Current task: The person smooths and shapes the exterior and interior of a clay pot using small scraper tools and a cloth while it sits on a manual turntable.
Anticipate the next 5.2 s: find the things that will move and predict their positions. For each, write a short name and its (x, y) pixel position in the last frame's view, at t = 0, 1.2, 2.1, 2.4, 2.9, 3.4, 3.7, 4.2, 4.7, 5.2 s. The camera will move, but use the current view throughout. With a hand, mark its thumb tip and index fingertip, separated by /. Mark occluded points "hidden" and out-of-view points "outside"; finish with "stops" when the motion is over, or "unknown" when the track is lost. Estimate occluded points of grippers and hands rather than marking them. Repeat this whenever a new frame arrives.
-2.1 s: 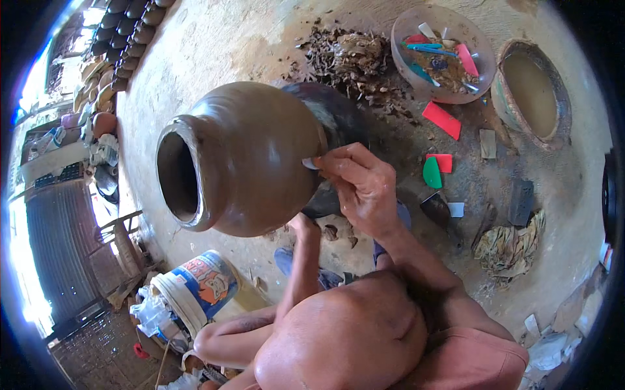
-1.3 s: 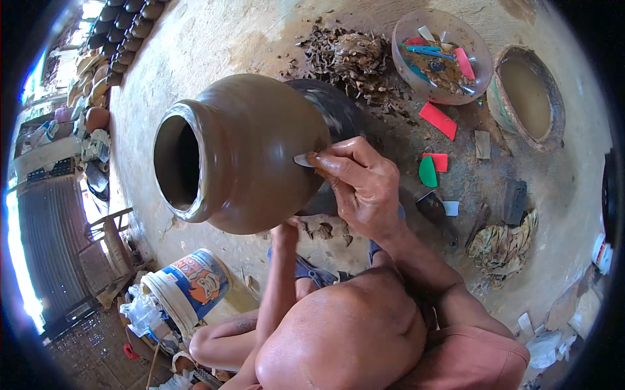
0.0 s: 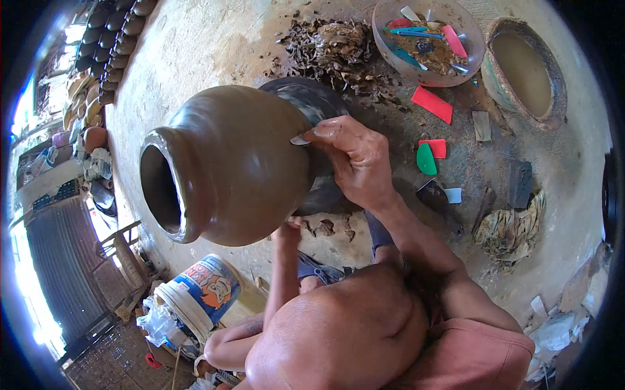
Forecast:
brown clay pot: (229, 166) (222, 186) (219, 188) (224, 185) (221, 188) (216, 187) (213, 186) (217, 187) stops
black round pottery turntable: (317, 141) (300, 146) (299, 146) (304, 143) (301, 146) stops
small translucent white scraper: (300, 140) (291, 163) (298, 164) (303, 161) (304, 163) (302, 168) (299, 165) (303, 165) (305, 165) (308, 171)
left hand: (281, 200)/(290, 196) (275, 212)/(287, 201) (270, 204)/(276, 195) (299, 211)/(315, 201) (300, 208)/(313, 198) unknown
right hand: (327, 140)/(311, 134) (324, 167)/(304, 155) (322, 175)/(309, 161) (325, 168)/(313, 155) (329, 167)/(313, 158) (327, 173)/(313, 164) (326, 166)/(310, 159) (330, 169)/(314, 159) (329, 173)/(314, 162) (330, 180)/(318, 169)

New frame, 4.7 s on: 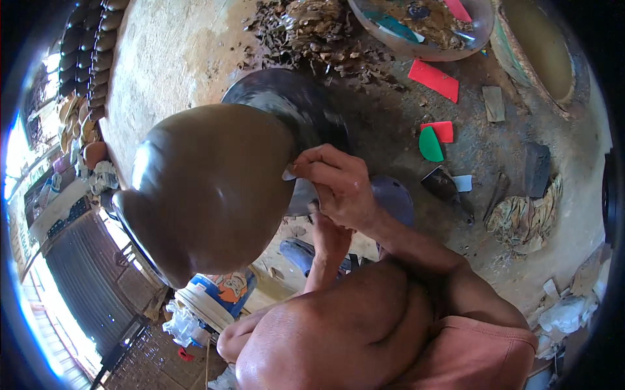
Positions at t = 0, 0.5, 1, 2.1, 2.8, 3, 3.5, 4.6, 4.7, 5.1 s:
brown clay pot: (209, 190) (209, 190) (210, 187) (211, 184) (202, 191) (207, 189) (204, 186) (203, 177) stops
small translucent white scraper: (288, 174) (293, 179) (294, 178) (303, 171) (294, 173) (299, 168) (295, 160) (295, 136) (290, 139) (295, 142)
left hand: (308, 206)/(330, 191) (311, 205)/(333, 194) (308, 206)/(329, 186) (323, 201)/(336, 192) (271, 204)/(278, 193) (283, 204)/(302, 189) (283, 205)/(299, 193) (275, 196)/(295, 189) (263, 195)/(282, 186) (272, 199)/(293, 191)
right hand: (318, 178)/(297, 171) (321, 184)/(303, 178) (322, 182)/(302, 178) (330, 177)/(310, 170) (319, 184)/(299, 173) (325, 174)/(306, 167) (322, 168)/(302, 158) (314, 148)/(303, 136) (309, 148)/(297, 137) (311, 148)/(302, 140)

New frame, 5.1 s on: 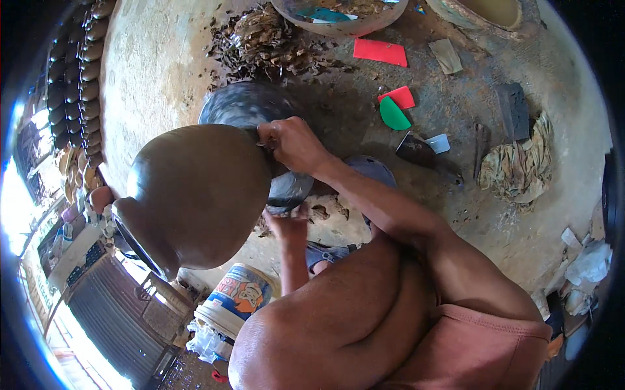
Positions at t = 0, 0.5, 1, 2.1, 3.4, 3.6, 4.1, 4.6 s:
brown clay pot: (195, 198) (196, 196) (191, 194) (199, 182) (193, 190) (192, 193) stops
small translucent white scraper: (262, 144) (263, 141) (263, 148) (211, 135) (245, 129) (253, 136) (265, 139) (257, 163)
left hand: (262, 204)/(281, 193) (268, 201)/(292, 190) (276, 198)/(304, 188) (243, 191)/(248, 179) (247, 204)/(259, 195) (247, 204)/(259, 194) (245, 205)/(256, 195) (243, 202)/(252, 192)
right hand: (278, 146)/(267, 141) (281, 145)/(270, 139) (278, 152)/(269, 146) (234, 122)/(217, 119) (257, 121)/(248, 118) (266, 141)/(258, 140) (274, 141)/(270, 137) (273, 166)/(267, 158)

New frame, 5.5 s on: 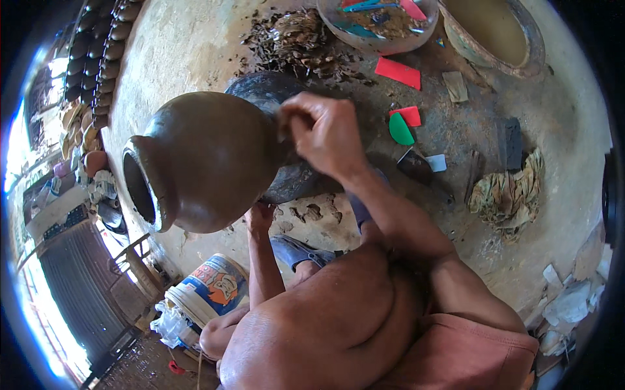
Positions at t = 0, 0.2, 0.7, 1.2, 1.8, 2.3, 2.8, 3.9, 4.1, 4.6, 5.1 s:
brown clay pot: (203, 163) (205, 162) (216, 157) (213, 152) (215, 149) (219, 146) (215, 145) (209, 146) (207, 144) (209, 144) (212, 143)
black round pottery turntable: (276, 136) (279, 137) (288, 135) (287, 134) (288, 131) (290, 130) (284, 131) (283, 133) (279, 133) (279, 132) (285, 131)
small translucent white scraper: (282, 127) (277, 75) (339, 78) (278, 115) (286, 103) (275, 130) (275, 133) (287, 129) (284, 135) (284, 162) (439, 120)
left hand: (246, 189)/(256, 181) (247, 191)/(257, 183) (255, 192)/(262, 183) (252, 190)/(264, 183) (252, 186)/(259, 177) (276, 187)/(290, 178) (265, 187)/(283, 179) (267, 188)/(285, 185) (252, 191)/(265, 188) (251, 190)/(265, 184) (253, 188)/(266, 180)
right hand: (295, 117)/(284, 113) (293, 73)/(286, 66) (345, 72)/(347, 76) (288, 115)/(280, 110) (296, 105)/(287, 102) (295, 130)/(280, 128) (302, 134)/(283, 131) (299, 137)/(293, 128) (294, 140)/(289, 132) (291, 165)/(287, 161) (441, 118)/(438, 111)

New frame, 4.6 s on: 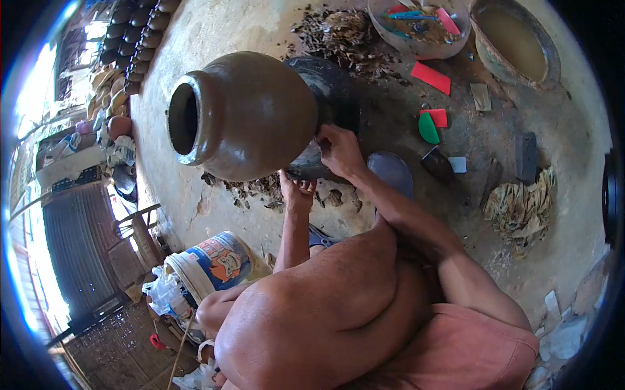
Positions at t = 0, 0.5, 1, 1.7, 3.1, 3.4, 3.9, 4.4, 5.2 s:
brown clay pot: (244, 117) (247, 117) (255, 109) (306, 76) (309, 84) (295, 84) (292, 86) (291, 92) (308, 82)
black round pottery turntable: (312, 119) (318, 119) (323, 117) (329, 123) (321, 125) (311, 125) (306, 127) (305, 132) (321, 125)
small translucent white scraper: (317, 139) (463, 124) (481, 126) hidden hidden hidden hidden hidden hidden
green half-round plastic scraper: (428, 129) (428, 129) (428, 129) outside hidden hidden hidden hidden (241, 93)
left hand: (277, 167)/(290, 166) (278, 166)/(292, 163) (287, 167)/(294, 166) (296, 150)/(299, 145) (335, 153)/(352, 153) (310, 159)/(323, 157) (325, 156)/(342, 159) (333, 154)/(354, 152) (319, 155)/(336, 158)
right hand: (323, 144)/(320, 139) (465, 123)/(463, 116) (441, 132)/(443, 121) outside (228, 88)/(227, 87) (224, 91)/(221, 91) (221, 99)/(227, 96) (214, 102)/(220, 98) (231, 99)/(239, 96)

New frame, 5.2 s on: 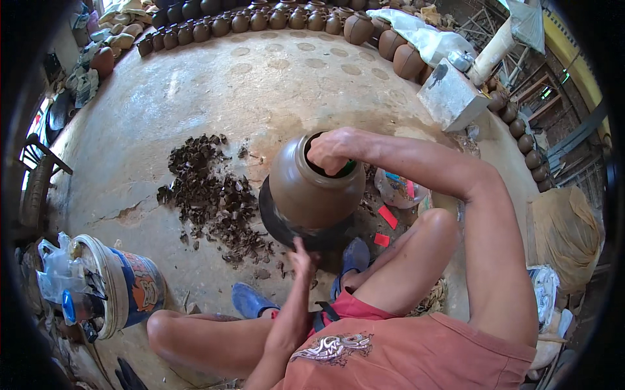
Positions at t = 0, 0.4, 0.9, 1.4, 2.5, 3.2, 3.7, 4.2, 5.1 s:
brown clay pot: (317, 181) (306, 176) (304, 178) (302, 177) (317, 180) (308, 182) (301, 177) (314, 180) (271, 176)
black round pottery turntable: (306, 214) (295, 210) (294, 213) (291, 212) (306, 215) (300, 215) (295, 213) (308, 219) (306, 214)
green half-round plastic scraper: (347, 168) (335, 161) (334, 163) (326, 164) (340, 168) (331, 171) (318, 168) (380, 109) (399, 260)
left hand: (295, 235)/(300, 244) (276, 235)/(284, 240) (294, 237)/(302, 244) (305, 240)/(316, 249) (278, 231)/(287, 234) (316, 240)/(326, 250) (308, 239)/(311, 248) (267, 234)/(260, 231) (261, 232)/(252, 230)
right hand: (327, 163)/(322, 164) (327, 159)/(324, 160) (332, 162)/(331, 161) (323, 159)/(322, 160) (336, 169)/(335, 167) (319, 167)/(321, 169) (310, 164)/(311, 165) (374, 94)/(369, 93) (405, 262)/(406, 255)

